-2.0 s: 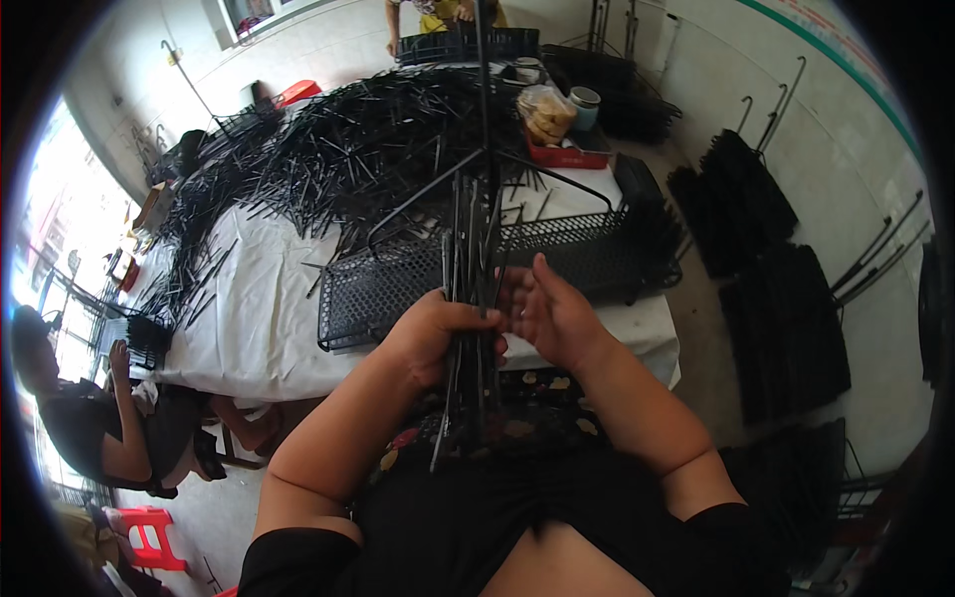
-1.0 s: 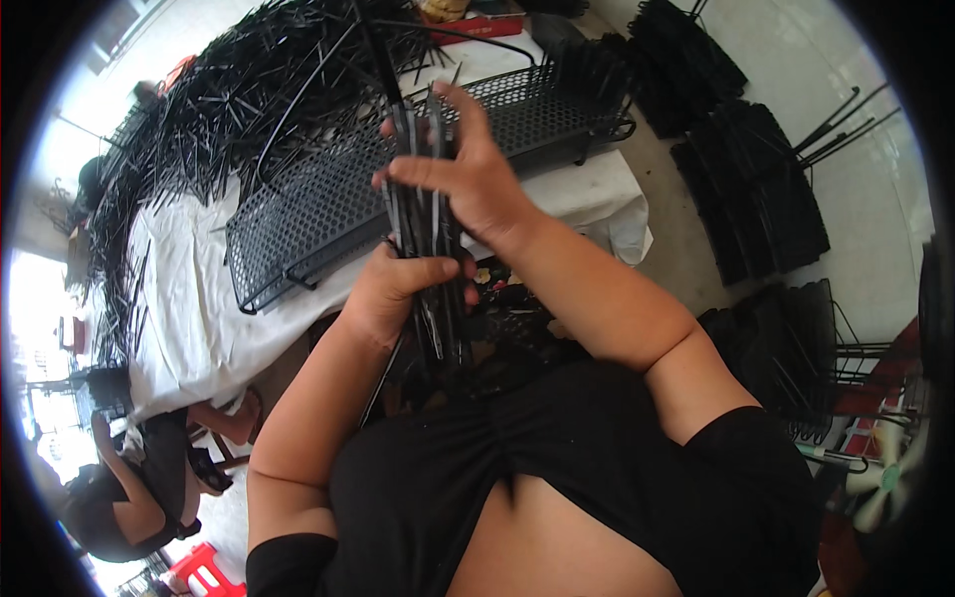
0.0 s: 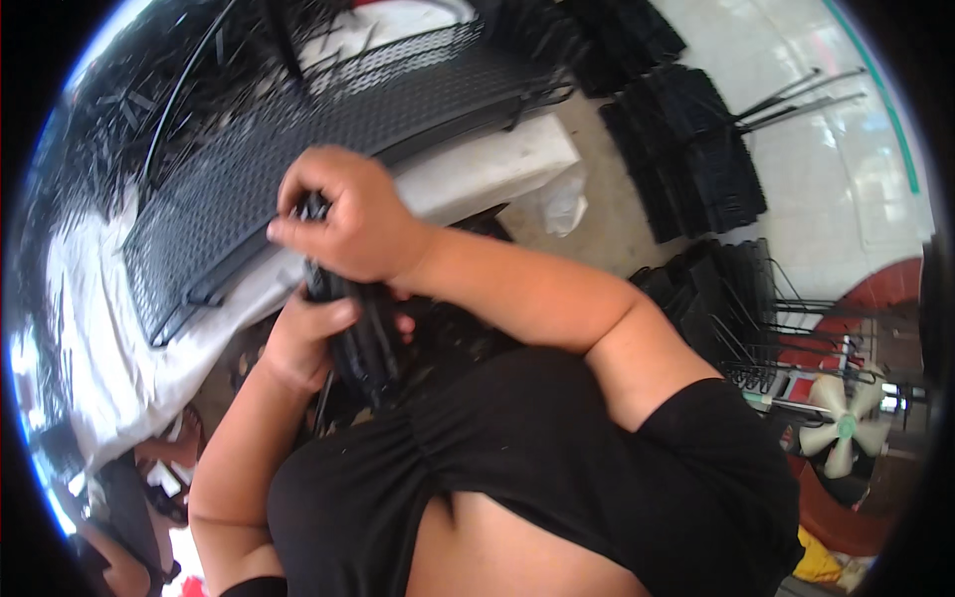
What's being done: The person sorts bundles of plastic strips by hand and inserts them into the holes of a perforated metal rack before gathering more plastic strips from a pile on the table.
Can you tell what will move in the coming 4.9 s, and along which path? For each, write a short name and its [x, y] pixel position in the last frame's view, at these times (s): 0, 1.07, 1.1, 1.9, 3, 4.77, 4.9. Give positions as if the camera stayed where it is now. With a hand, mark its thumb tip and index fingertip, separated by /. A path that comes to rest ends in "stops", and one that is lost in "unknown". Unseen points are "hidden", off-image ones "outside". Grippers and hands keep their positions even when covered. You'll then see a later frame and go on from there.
large bundle of black plastic strips: [352, 298] [257, 277] [256, 280] [333, 313] [317, 269] [361, 301] [369, 304]
left hand: [347, 309]/[387, 273] [261, 237]/[281, 221] [260, 240]/[279, 221] [386, 364]/[385, 299] [374, 337]/[360, 295] [403, 327]/[413, 306] [403, 338]/[412, 317]
right hand: [281, 230]/[291, 206] [313, 380]/[297, 381] [303, 379]/[291, 380] [319, 369]/[268, 248] [296, 220]/[294, 165] [315, 273]/[318, 258] [312, 280]/[325, 265]

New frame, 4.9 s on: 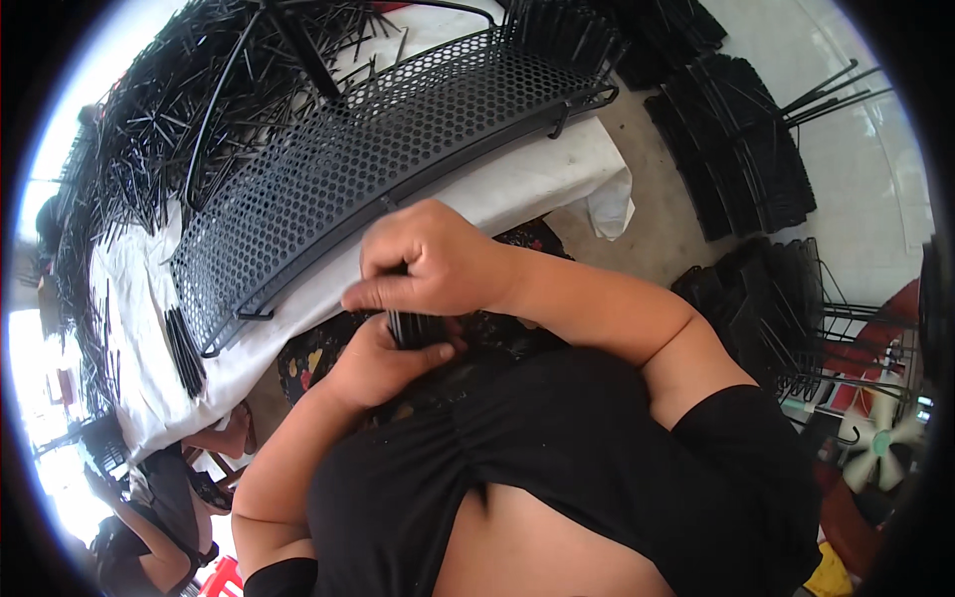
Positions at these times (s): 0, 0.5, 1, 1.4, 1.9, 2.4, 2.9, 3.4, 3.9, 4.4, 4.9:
large bundle of black plastic strips: [416, 321] [360, 253] [349, 270] [346, 276] [339, 263] [341, 257] [340, 274] [328, 289] [327, 286] [332, 284] [343, 273]
left hand: [450, 351]/[458, 330] [388, 272]/[402, 265] [370, 298]/[389, 262] [372, 294]/[398, 268] [371, 288]/[388, 271] [374, 281]/[378, 270] [369, 296]/[385, 281] [346, 314]/[376, 282] [345, 300]/[367, 278] [349, 295]/[369, 276] [374, 300]/[384, 287]
right hand: [360, 301]/[373, 285] [406, 213]/[399, 221] [364, 239]/[361, 242] [360, 241]/[361, 236] [361, 246]/[367, 249] [375, 235]/[385, 236] [352, 247]/[363, 247] [343, 264]/[345, 267] [326, 271]/[327, 265] [338, 254]/[339, 254] [354, 224]/[338, 199]

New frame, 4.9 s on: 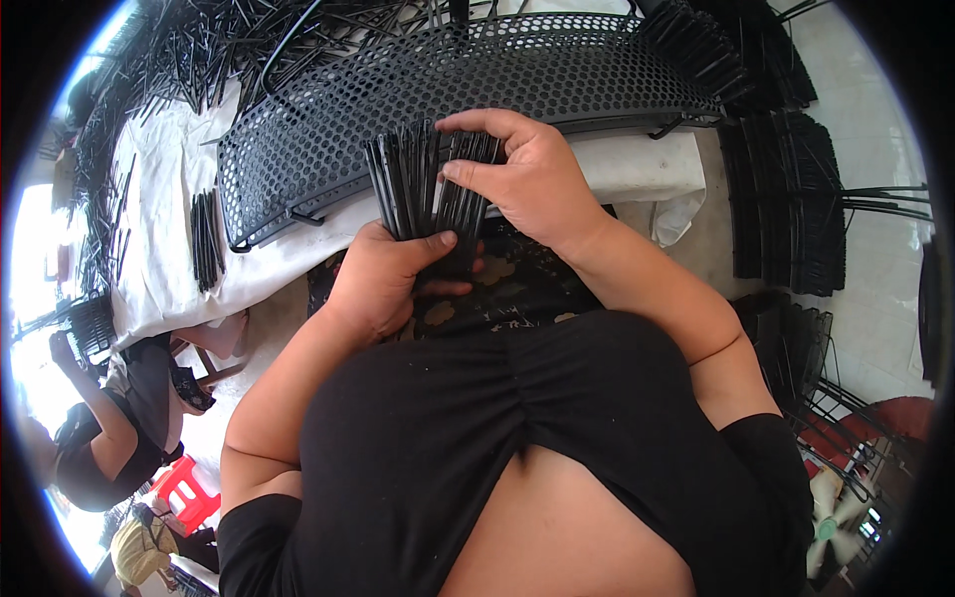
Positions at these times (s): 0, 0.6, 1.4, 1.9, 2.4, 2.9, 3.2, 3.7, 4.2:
large bundle of black plastic strips: [427, 197] [412, 192] [401, 179] stops
handful of black plastic strips: hidden [479, 185] [747, 101] [737, 88] [731, 86] [730, 85] [717, 69] [705, 54] hidden
left hand: [451, 234]/[460, 222] [452, 234]/[456, 222] [431, 212]/[439, 216] [430, 209]/[437, 214] [430, 210]/[435, 215] [431, 207]/[440, 215] [432, 208]/[439, 214] stops
right hand: [456, 151]/[446, 120] [472, 162]/[461, 147] [774, 106]/[777, 94] [765, 86]/[762, 77] [758, 83]/[759, 74] [760, 84]/[762, 76] [747, 64]/[752, 56] [723, 42]/[719, 33] [719, 47]/[729, 47]

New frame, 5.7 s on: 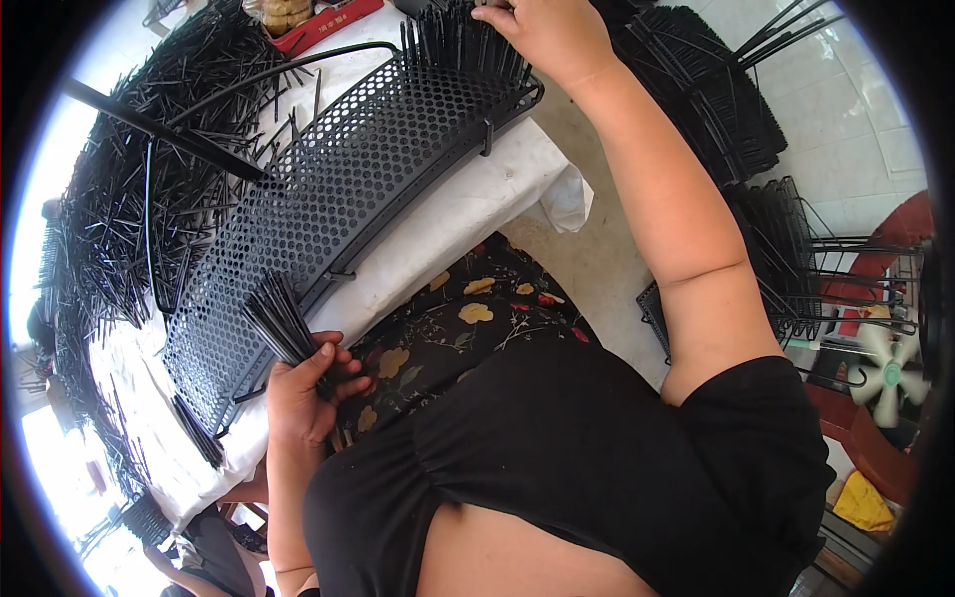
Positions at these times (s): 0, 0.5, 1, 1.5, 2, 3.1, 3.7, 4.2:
large bundle of black plastic strips: [289, 331] [308, 314] [316, 299] [307, 313] [310, 308] [330, 317] stops
single black plastic strip: hidden hidden [352, 259] [474, 26] [461, 24] hidden hidden hidden
left hand: [328, 345]/[334, 335] [339, 322]/[352, 307] [344, 313]/[354, 305] [327, 324]/[344, 301] [334, 320]/[350, 298] [345, 342]/[376, 300] [347, 334]/[366, 308] [363, 336]/[374, 315]
right hand: [486, 9]/[519, 9] [370, 223]/[370, 203] [344, 257]/[351, 254] [483, 7]/outside [469, 10]/outside [343, 297]/[344, 300] [338, 303]/[336, 301] [332, 322]/[326, 316]

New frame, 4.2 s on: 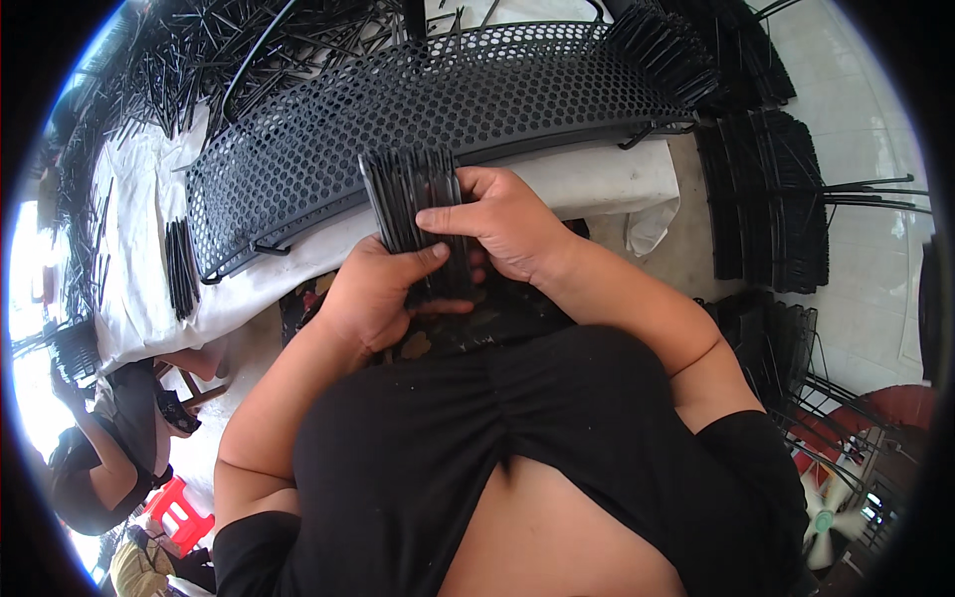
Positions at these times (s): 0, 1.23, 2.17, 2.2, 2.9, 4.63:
large bundle of black plastic strips: [416, 218] [387, 210] [388, 214] [388, 213] [378, 205] [364, 236]
handful of black plastic strips: hidden [675, 49] [631, 35] [630, 34] hidden hidden
left hand: [443, 247]/[458, 233] [433, 244]/[447, 242] [428, 246]/[440, 249] [428, 246]/[440, 249] [404, 220]/[420, 228] [376, 257]/[398, 230]
right hand: [423, 216]/[415, 208] [712, 43]/[711, 26] outside outside [646, 7]/outside [385, 214]/[384, 207]

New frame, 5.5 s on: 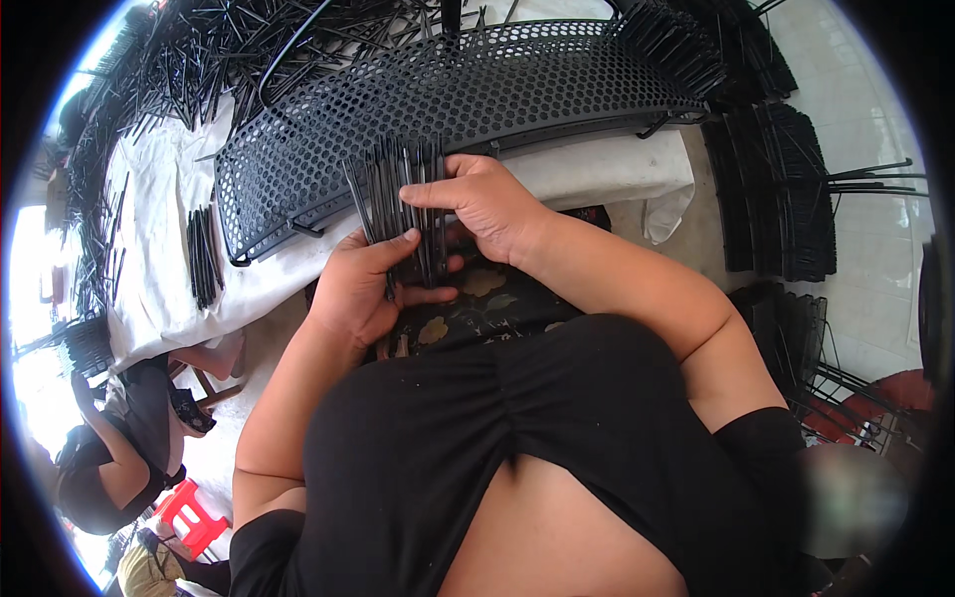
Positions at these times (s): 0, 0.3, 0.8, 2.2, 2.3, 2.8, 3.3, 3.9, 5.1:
large bundle of black plastic strips: [400, 213] [399, 216] [396, 220] [374, 197] stops
handful of black plastic strips: hidden hidden [433, 208] [733, 87] [732, 86] [737, 91] [724, 83] [707, 78] [701, 70]
left hand: [412, 229]/[433, 214] [410, 232]/[430, 220] [426, 240]/[440, 227] [402, 212]/[418, 215] stops
right hand: [408, 192]/[408, 188] [404, 199]/[403, 196] [408, 170]/[397, 142] [767, 86]/[762, 74] [767, 85]/[760, 73] [768, 86]/[761, 74] [758, 82]/[750, 70] [736, 64]/[728, 56] [719, 45]/[723, 46]

